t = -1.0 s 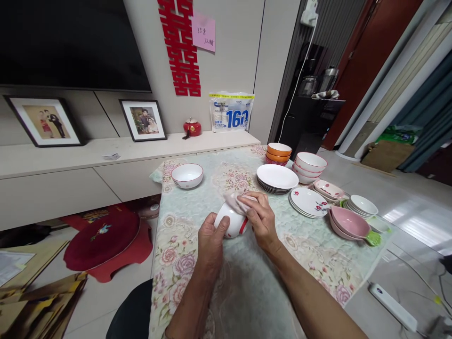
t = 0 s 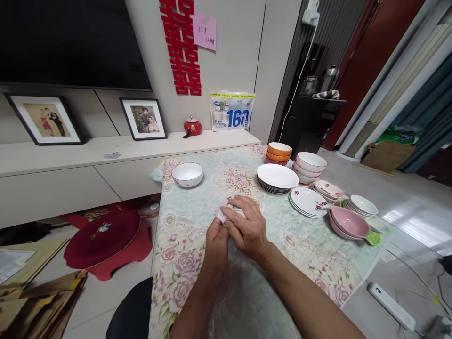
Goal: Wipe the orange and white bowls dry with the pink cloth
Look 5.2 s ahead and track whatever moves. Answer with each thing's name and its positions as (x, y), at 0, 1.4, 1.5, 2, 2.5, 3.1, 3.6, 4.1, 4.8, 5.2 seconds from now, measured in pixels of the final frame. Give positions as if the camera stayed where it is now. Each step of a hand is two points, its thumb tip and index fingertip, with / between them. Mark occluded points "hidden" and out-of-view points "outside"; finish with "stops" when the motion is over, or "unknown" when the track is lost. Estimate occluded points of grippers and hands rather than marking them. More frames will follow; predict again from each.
white bowl with red rim and flowers: (231, 218) (243, 221) (243, 221) (241, 223) (240, 225) (232, 224) (239, 226) (237, 225) (240, 225) (242, 215)
pink cloth: (226, 213) (254, 196) (254, 196) (245, 199) (241, 202) (235, 210) (241, 208) (251, 208) (247, 202) (248, 200)
left hand: (232, 218)/(234, 213) (234, 225)/(232, 224) (234, 225)/(232, 225) (243, 227)/(239, 227) (243, 227)/(240, 224) (242, 226)/(239, 219) (241, 229)/(236, 232) (241, 230)/(238, 232) (242, 229)/(235, 235) (233, 224)/(234, 214)
right hand: (232, 218)/(224, 207) (257, 191)/(248, 192) (257, 191)/(249, 194) (252, 198)/(244, 193) (248, 201)/(241, 193) (240, 213)/(233, 204) (249, 208)/(246, 203) (247, 213)/(243, 204) (248, 203)/(242, 199) (256, 192)/(242, 200)

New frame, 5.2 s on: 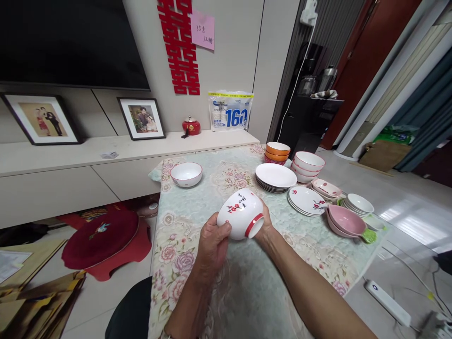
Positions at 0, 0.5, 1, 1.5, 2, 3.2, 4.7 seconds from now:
white bowl with red rim and flowers: (241, 214) (242, 222) (232, 223) (242, 214) (244, 221) (230, 210) (223, 212)
pink cloth: (246, 199) (248, 197) (235, 212) (258, 198) (259, 199) (251, 212) (243, 208)
left hand: (232, 223)/(233, 213) (240, 226)/(234, 232) (240, 223)/(237, 222) (240, 226)/(238, 221) (233, 221)/(238, 215) (217, 209)/(221, 200) (219, 210)/(221, 203)
right hand: (254, 192)/(241, 199) (252, 195)/(247, 192) (244, 204)/(233, 197) (255, 190)/(246, 195) (258, 188)/(251, 194) (252, 192)/(243, 187) (242, 208)/(237, 207)

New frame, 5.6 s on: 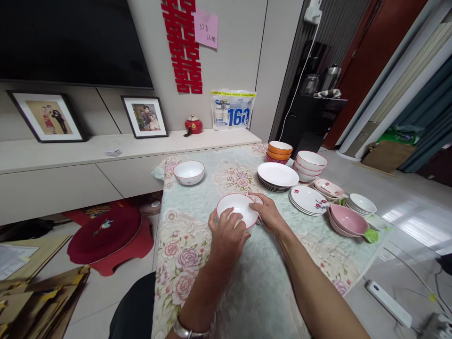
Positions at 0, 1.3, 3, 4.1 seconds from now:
white bowl with red rim and flowers: (237, 210) hidden (226, 206) (228, 206)
pink cloth: (258, 218) (226, 201) (230, 230) (228, 225)
right hand: (250, 205)/(247, 194) (231, 222)/(226, 219) (236, 229)/(230, 232) (238, 229)/(231, 232)

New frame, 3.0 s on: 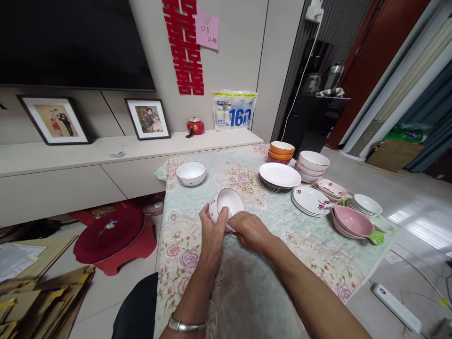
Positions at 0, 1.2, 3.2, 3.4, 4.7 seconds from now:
white bowl with red rim and flowers: (227, 207) (230, 207) (221, 200) (229, 180) (254, 160)
pink cloth: (232, 231) (230, 226) (250, 225) stops
left hand: (224, 208)/(211, 203) (223, 208)/(212, 203) (202, 202)/(211, 196) (207, 203)/(209, 201) (221, 207)/(219, 206)
right hand: (238, 230)/(232, 233) (239, 230)/(233, 234) (231, 216)/(228, 221) (238, 194)/(233, 194) (198, 183)/(196, 179)

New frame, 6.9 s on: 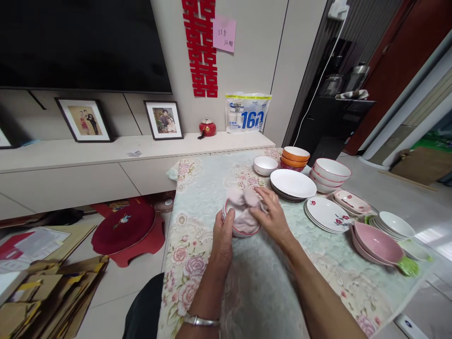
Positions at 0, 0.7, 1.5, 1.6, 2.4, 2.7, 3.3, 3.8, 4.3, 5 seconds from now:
white bowl with red rim and flowers: (242, 216) (240, 219) (234, 212) stops
pink cloth: (244, 210) (244, 225) (235, 233) (236, 232) (234, 226) (237, 227) (240, 227) (237, 228) stops
left hand: (233, 208)/(232, 205) (241, 212)/(235, 203) (228, 209)/(220, 199) stops
right hand: (257, 205)/(258, 189) (245, 221)/(236, 210) (234, 241)/(229, 238) (239, 234)/(231, 231) (242, 230)/(231, 228) (235, 233)/(230, 233) stops

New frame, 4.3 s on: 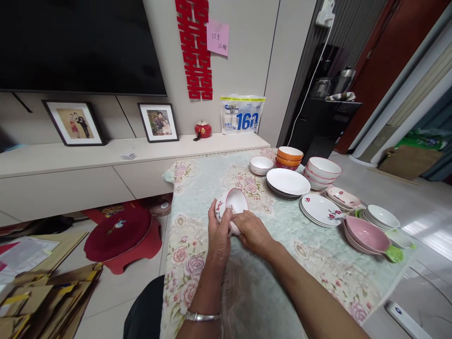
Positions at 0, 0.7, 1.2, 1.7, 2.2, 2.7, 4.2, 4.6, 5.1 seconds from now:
white bowl with red rim and flowers: (232, 207) (233, 207) (233, 207) (231, 208) (233, 208) (232, 207) (241, 210) (238, 212) (237, 211)
pink cloth: (234, 227) (236, 226) (234, 227) (233, 225) (233, 232) (234, 231) (241, 216) (241, 219) (237, 227)
left hand: (228, 207)/(217, 199) (229, 208)/(219, 199) (227, 208)/(218, 200) (224, 208)/(218, 201) (226, 210)/(219, 201) (226, 210)/(220, 203) (232, 212)/(229, 202) (237, 213)/(226, 203) (229, 213)/(221, 203)
right hand: (239, 231)/(230, 229) (236, 232)/(232, 231) (236, 233)/(231, 229) (240, 235)/(230, 231) (237, 238)/(224, 230) (227, 243)/(221, 232) (236, 224)/(230, 212) (238, 223)/(234, 222) (233, 231)/(227, 233)

